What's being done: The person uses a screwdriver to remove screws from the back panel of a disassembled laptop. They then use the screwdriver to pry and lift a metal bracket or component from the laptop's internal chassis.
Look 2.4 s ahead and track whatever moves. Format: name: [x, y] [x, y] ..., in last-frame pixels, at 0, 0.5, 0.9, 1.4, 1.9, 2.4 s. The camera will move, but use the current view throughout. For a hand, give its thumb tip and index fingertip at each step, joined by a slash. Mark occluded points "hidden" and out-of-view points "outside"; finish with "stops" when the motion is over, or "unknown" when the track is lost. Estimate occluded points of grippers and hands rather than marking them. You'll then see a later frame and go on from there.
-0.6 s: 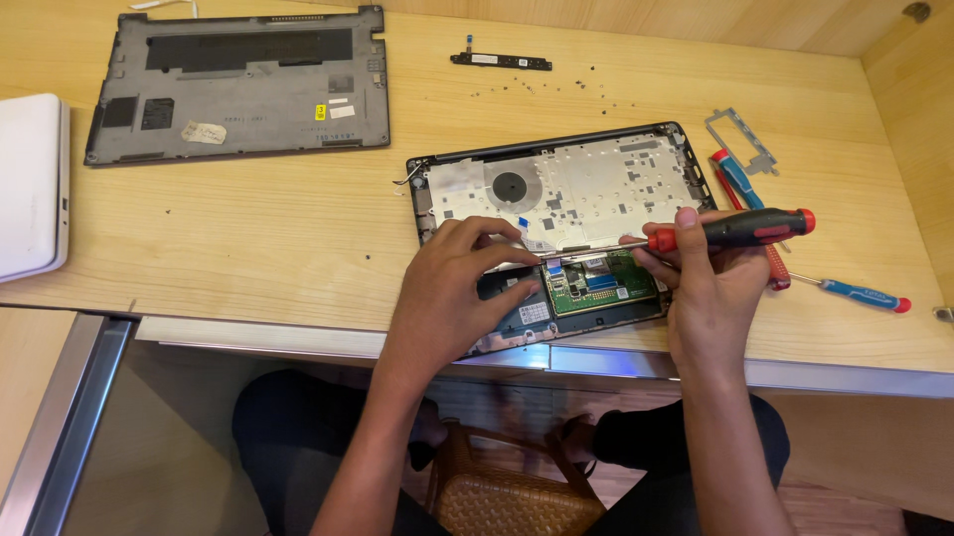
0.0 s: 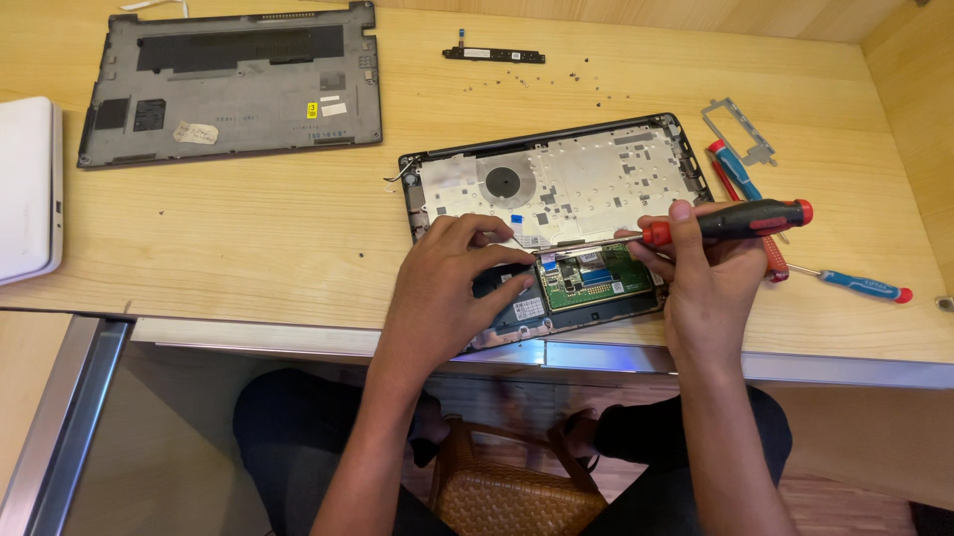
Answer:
right hand: [681, 198]/[680, 216] [698, 207]/[705, 215] [701, 210]/[708, 214] [693, 212]/[696, 221] stops

